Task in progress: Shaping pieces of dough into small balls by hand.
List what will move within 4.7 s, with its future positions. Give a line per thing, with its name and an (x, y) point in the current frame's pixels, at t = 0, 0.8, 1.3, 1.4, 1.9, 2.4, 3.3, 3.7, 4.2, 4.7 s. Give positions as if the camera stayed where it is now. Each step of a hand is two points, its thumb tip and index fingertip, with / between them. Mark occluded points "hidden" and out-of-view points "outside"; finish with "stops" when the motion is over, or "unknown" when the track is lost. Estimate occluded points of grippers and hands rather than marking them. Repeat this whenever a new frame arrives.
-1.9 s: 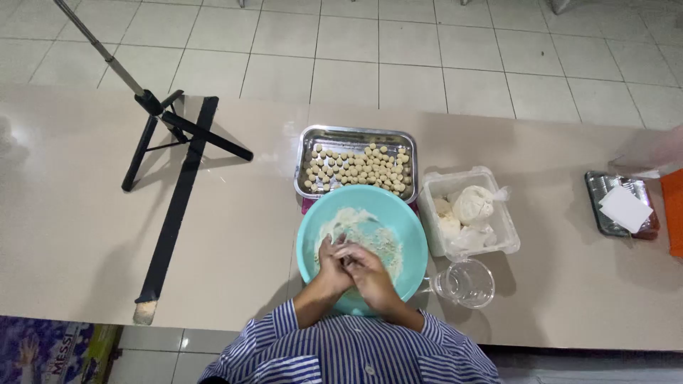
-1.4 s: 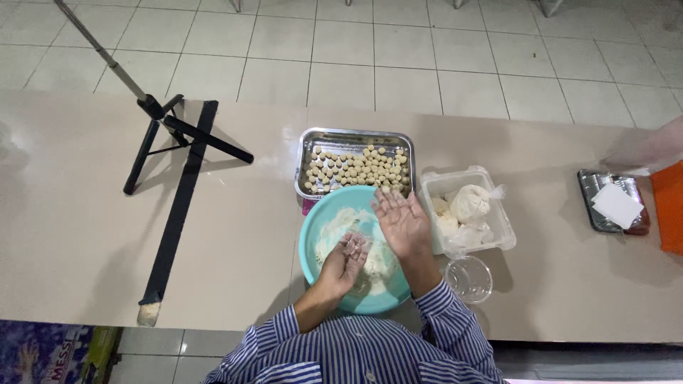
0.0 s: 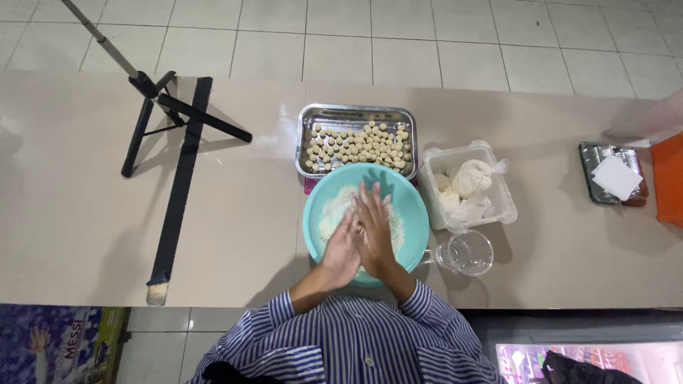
clear glass mug: (467, 253) (467, 253) (467, 253) (467, 253) (467, 253) (467, 253) (466, 255) (474, 261) (435, 249) (425, 244)
left hand: (348, 216)/(361, 200) (333, 229)/(363, 216) (344, 223)/(370, 206) (307, 255)/(310, 213) (360, 221)/(380, 214) (344, 173)/(352, 177) (345, 248)/(357, 220) (343, 240)/(350, 225) (338, 235)/(344, 226) (338, 234)/(345, 224)
right hand: (358, 225)/(353, 193) (330, 245)/(325, 218) (333, 243)/(330, 206) (318, 264)/(318, 225) (403, 205)/(384, 186) (383, 234)/(381, 223) (439, 258)/(496, 250) (450, 261)/(498, 256) (420, 252)/(444, 229) (410, 248)/(414, 226)

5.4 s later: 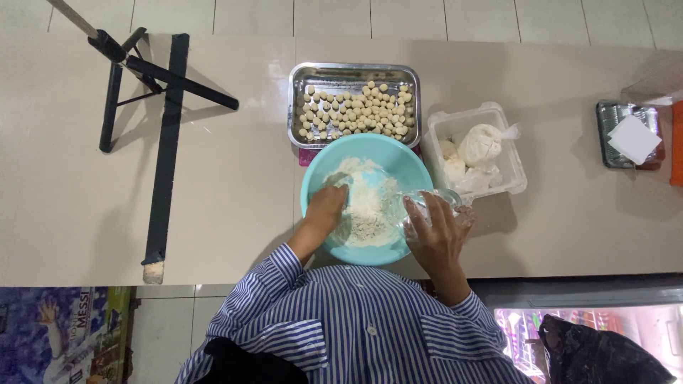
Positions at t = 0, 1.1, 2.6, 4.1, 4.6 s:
clear glass mug: (429, 212) (482, 229) stops
left hand: (336, 202)/(343, 193) (351, 208)/(355, 194) (345, 215)/(350, 196) (345, 228)/(344, 224) (350, 224)/(359, 209)
right hand: (409, 219)/(406, 200) (461, 230)/(492, 219) (380, 215)/(374, 193) (377, 240)/(372, 230) (387, 216)/(375, 201)

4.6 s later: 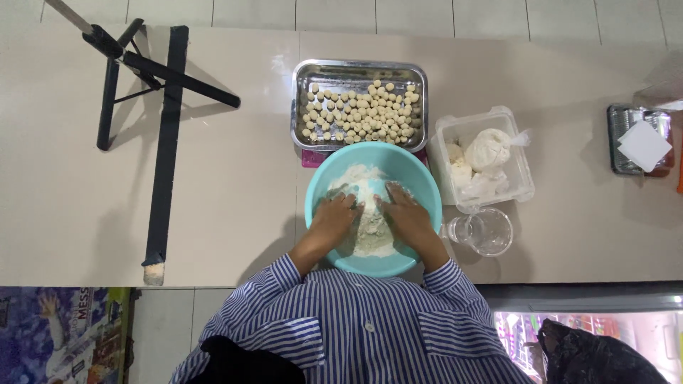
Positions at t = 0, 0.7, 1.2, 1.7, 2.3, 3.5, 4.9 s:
left hand: (350, 221)/(360, 206) (347, 231)/(343, 227) (348, 219)/(351, 214) (348, 200)/(350, 180) (352, 230)/(349, 219) (342, 222)/(347, 203) (340, 225)/(339, 219)
right hand: (388, 213)/(376, 197) (375, 237)/(366, 231) (379, 227)/(378, 220) (378, 210)/(375, 188) (377, 232)/(363, 218) (373, 224)/(364, 204) (390, 224)/(385, 201)

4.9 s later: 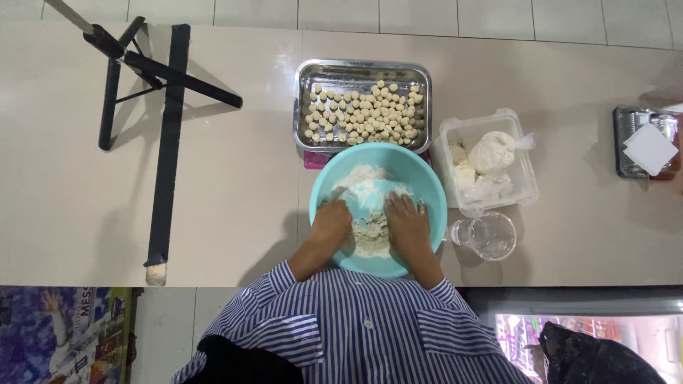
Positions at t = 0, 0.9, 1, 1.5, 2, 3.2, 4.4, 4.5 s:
left hand: (341, 224)/(340, 218) (343, 220)/(343, 217) (343, 219)/(343, 214) (341, 225)/(343, 216) (342, 221)/(344, 200) (346, 218)/(344, 202) (348, 214)/(349, 194) (347, 217)/(344, 213)
right hand: (392, 223)/(386, 201) (389, 221)/(384, 208) (395, 220)/(390, 196) (378, 246)/(373, 242) (385, 238)/(387, 227) (449, 161)/(445, 156) (406, 204)/(399, 203) (411, 203)/(401, 203)

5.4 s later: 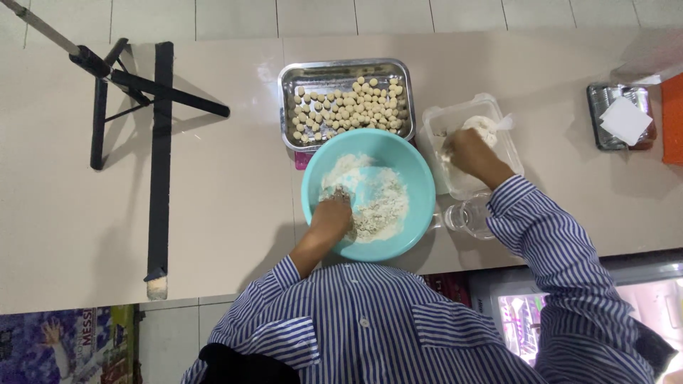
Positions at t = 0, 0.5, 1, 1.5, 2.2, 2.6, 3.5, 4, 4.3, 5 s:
crumbly flour dough mixture: (371, 221) (371, 221) (371, 221) (371, 221) (371, 221) (365, 222) (375, 217) (369, 223) (362, 226) (358, 228)
right hand: (452, 148)/(446, 145) (447, 161)/(449, 160) (441, 159)/(437, 156) (459, 148)/(459, 140) (398, 209)/(392, 201) (377, 238)/(377, 234) (348, 243)/(346, 239) (382, 226)/(383, 221) (378, 235)/(380, 233) (366, 228)/(363, 218)

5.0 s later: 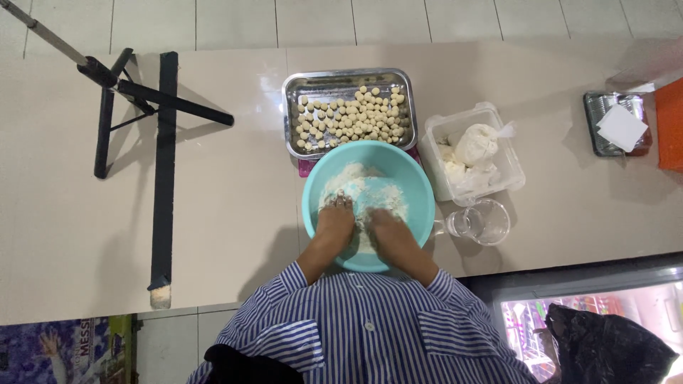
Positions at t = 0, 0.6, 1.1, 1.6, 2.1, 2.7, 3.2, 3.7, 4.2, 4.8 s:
crumbly flour dough mixture: (364, 233) (364, 233) (377, 229) (377, 229) (377, 229) (377, 229) (377, 229) (377, 229) (372, 229) (371, 230)
right hand: (372, 232)/(370, 222) (371, 245)/(372, 240) (476, 169)/(466, 166) (448, 168)/(446, 167) (452, 164)/(455, 163) (445, 166)/(446, 163) (459, 145)/(458, 143) (409, 205)/(400, 202) (387, 232)/(384, 227) (386, 226)/(381, 214)

